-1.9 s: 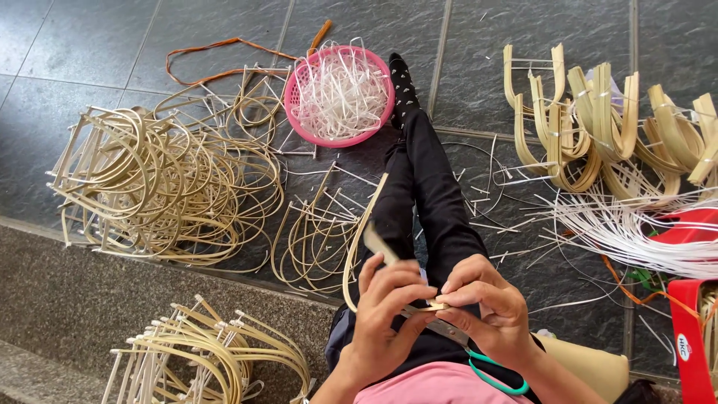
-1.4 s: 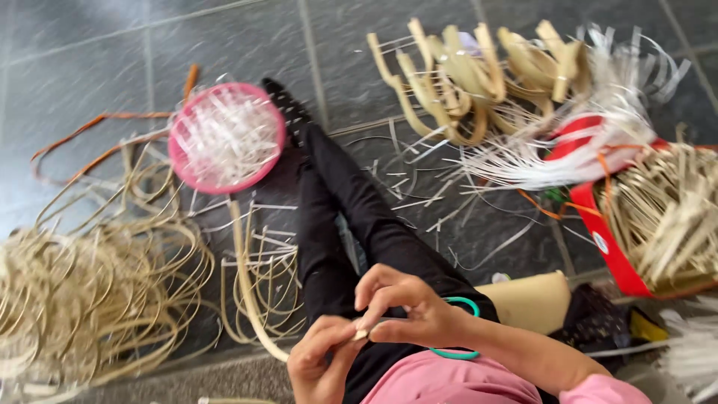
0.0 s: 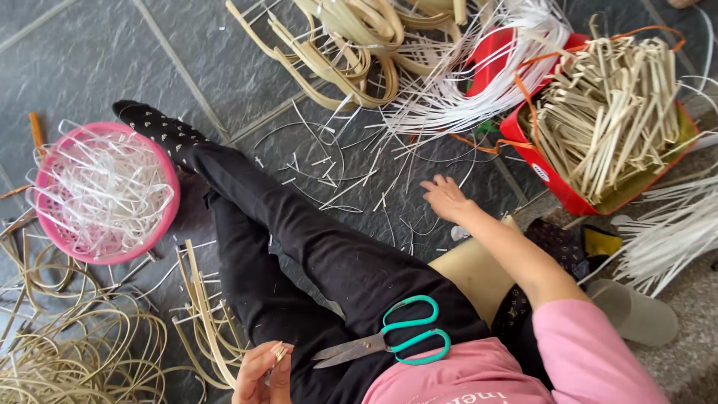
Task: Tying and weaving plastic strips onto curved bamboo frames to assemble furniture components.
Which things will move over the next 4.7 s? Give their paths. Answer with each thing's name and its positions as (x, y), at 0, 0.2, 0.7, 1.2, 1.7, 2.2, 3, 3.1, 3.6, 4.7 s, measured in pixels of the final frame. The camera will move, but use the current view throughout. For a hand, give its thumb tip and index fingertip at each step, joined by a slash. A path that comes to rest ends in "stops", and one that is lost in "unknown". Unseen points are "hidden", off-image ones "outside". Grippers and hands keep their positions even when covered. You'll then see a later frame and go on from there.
curved bamboo frame with crosspiece: (224, 353) (221, 365) (222, 332) (225, 326) outside outside outside outside outside outside
white plastic strip: hidden hidden (404, 189) (396, 202) (310, 350) (291, 403) outside outside outside outside
left hand: (287, 357)/(274, 355) (285, 364)/(273, 361) (290, 352)/(285, 348) (292, 342)/(300, 337) (294, 393)/(283, 386) outside outside outside outside outside
right hand: (434, 208)/(430, 203) (422, 205)/(417, 200) (426, 212)/(422, 206) (362, 258)/(358, 250) (324, 359)/(309, 356) outside outside outside outside outside

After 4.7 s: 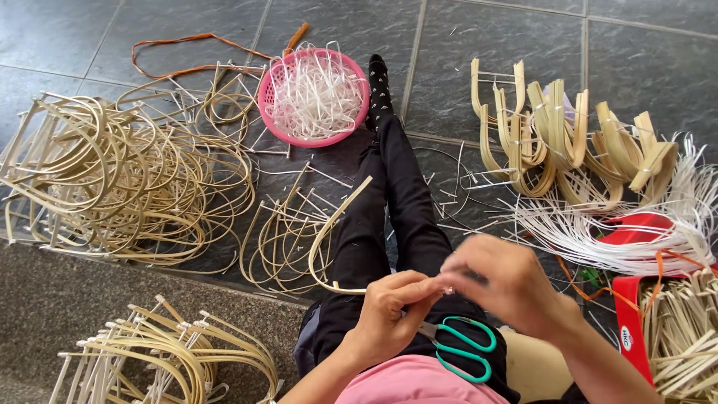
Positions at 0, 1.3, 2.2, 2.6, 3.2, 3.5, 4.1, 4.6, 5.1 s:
curved bamboo frame with crosspiece: (331, 286) (334, 281) (312, 274) (294, 269) (296, 286) (337, 302) (360, 288) (353, 292) (347, 212)
white plastic strip: (448, 291) (453, 307) (452, 299) (435, 301) (458, 310) (453, 321) (519, 277) (495, 256) (456, 255)
left hand: (435, 294)/(443, 284) (445, 293)/(452, 278) (434, 311)/(447, 299) (427, 286)/(433, 266) (436, 317)/(442, 296) (446, 345)/(440, 320) (429, 341)/(427, 315) (388, 324)/(390, 315) (328, 256)/(322, 246)
right hand: (446, 280)/(452, 271) (449, 327)/(462, 335) (457, 276)/(453, 292) (441, 327)/(430, 337) (428, 310)/(433, 322) (386, 306)/(370, 290) (538, 283)/(528, 264) (557, 235)/(545, 231) (642, 286)/(648, 283)

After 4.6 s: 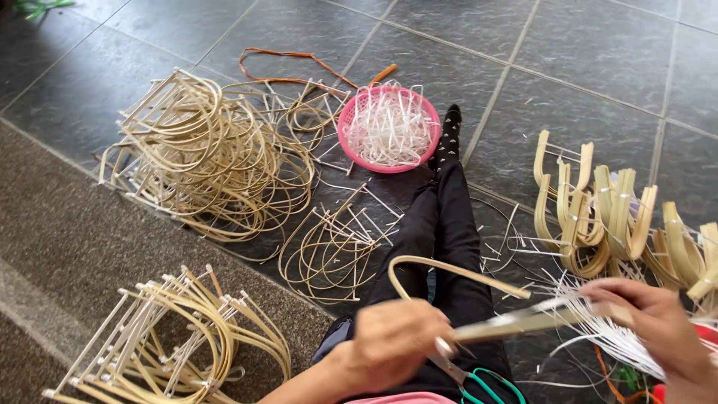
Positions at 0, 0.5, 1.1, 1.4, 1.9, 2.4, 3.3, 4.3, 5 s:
curved bamboo frame with crosspiece: (409, 294) (407, 225) (423, 241) (423, 237) (424, 254) (435, 254) (419, 252) (410, 231) (468, 246)
white plastic strip: (533, 311) (496, 297) (414, 299) (418, 301) (457, 236) (417, 305) (427, 276) (417, 259) (461, 269)
left hand: (437, 333)/(441, 325) (380, 261)/(378, 250) (401, 298)/(403, 280) (417, 307)/(420, 291) (389, 297)/(389, 287) (402, 302)/(403, 290) (388, 293)/(387, 281) (400, 292)/(399, 281) (427, 275)/(428, 266)
right hand: (606, 305)/(593, 298) (693, 387)/(700, 386) (424, 308)/(421, 300) (416, 294)/(418, 282) (496, 210)/(501, 203) (418, 307)/(421, 296) (482, 248)/(479, 238) (432, 244)/(438, 243) (492, 271)/(485, 248)

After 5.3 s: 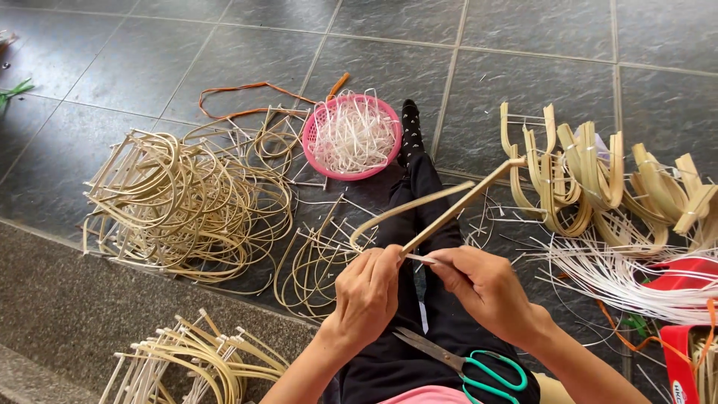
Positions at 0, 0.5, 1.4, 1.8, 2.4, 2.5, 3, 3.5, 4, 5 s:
curved bamboo frame with crosspiece: (426, 219) (410, 246) (448, 253) (435, 269) (440, 260) (428, 252) (419, 247) (388, 250) (299, 231) (285, 240)
white plastic strip: (424, 259) (463, 272) (442, 307) (450, 292) (441, 308) (449, 326) (431, 334) (406, 332) (409, 282) (412, 302)
left hand: (397, 260)/(399, 250) (427, 302)/(429, 296) (418, 285)/(423, 274) (429, 321)/(429, 307) (415, 299)/(416, 290) (418, 290)/(418, 279) (402, 294)/(405, 282) (365, 291)/(365, 280) (290, 295)/(290, 283) (275, 307)/(274, 294)
right hand: (434, 271)/(431, 258) (488, 257)/(483, 240) (469, 343)/(473, 352) (462, 278)/(466, 291) (454, 328)/(459, 345) (473, 361)/(473, 379) (440, 352)/(448, 375) (433, 361)/(432, 379) (474, 370)/(470, 339) (456, 383)/(453, 354)

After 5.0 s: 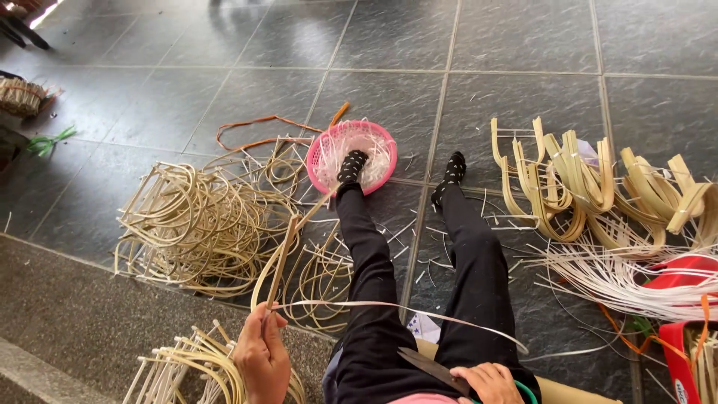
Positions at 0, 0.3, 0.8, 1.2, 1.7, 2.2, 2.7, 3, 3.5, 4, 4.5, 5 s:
curved bamboo frame with crosspiece: (280, 252) (294, 247) (300, 245) (346, 235) (393, 261) (387, 282) (400, 228) (437, 217) (443, 213) (439, 212) (430, 207) (441, 215)
white plastic strip: (404, 309) (407, 301) (413, 304) (412, 303) (439, 327) (430, 278) (456, 249) (440, 272) (446, 272) (441, 268) (435, 269) (440, 278)
left hand: (271, 316)/(270, 304) (280, 307)/(281, 297) (300, 295)/(298, 281) (356, 284)/(354, 279) (402, 306)/(405, 297) (410, 343)/(409, 329) (424, 275)/(419, 269) (419, 250)/(428, 231) (432, 246)/(437, 228) (432, 239)/(434, 220) (423, 234)/(419, 219) (425, 244)/(420, 227)
right hand: (460, 396)/(455, 366) (457, 399)/(455, 372) (463, 399)/(456, 368) (442, 320)/(437, 287) (457, 349)/(466, 335) (435, 233)/(428, 230) (486, 245)/(478, 237) (457, 297)/(459, 310) (460, 288)/(461, 297) (454, 300)/(457, 306) (453, 289)/(457, 297) (452, 286)/(455, 305)

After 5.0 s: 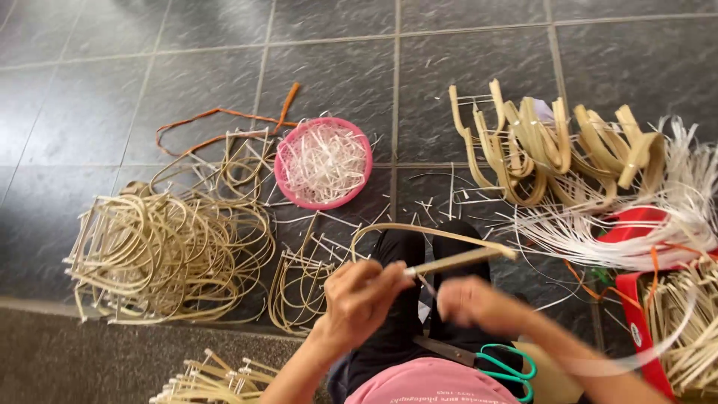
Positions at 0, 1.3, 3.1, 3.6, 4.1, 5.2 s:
curved bamboo frame with crosspiece: (421, 247) (400, 242) (409, 234) (405, 228) (418, 224) (405, 247)
white plastic strip: (429, 287) (417, 274) hidden hidden hidden (448, 263)
left hand: (409, 281)/(401, 265) (391, 268)/(395, 257) (401, 248)/(407, 237) (426, 272)/(432, 262) (403, 278)/(409, 262) (436, 298)/(436, 288)
right hand: (442, 295)/(448, 312) (425, 289)/(420, 259) (443, 299)/(436, 285) unknown

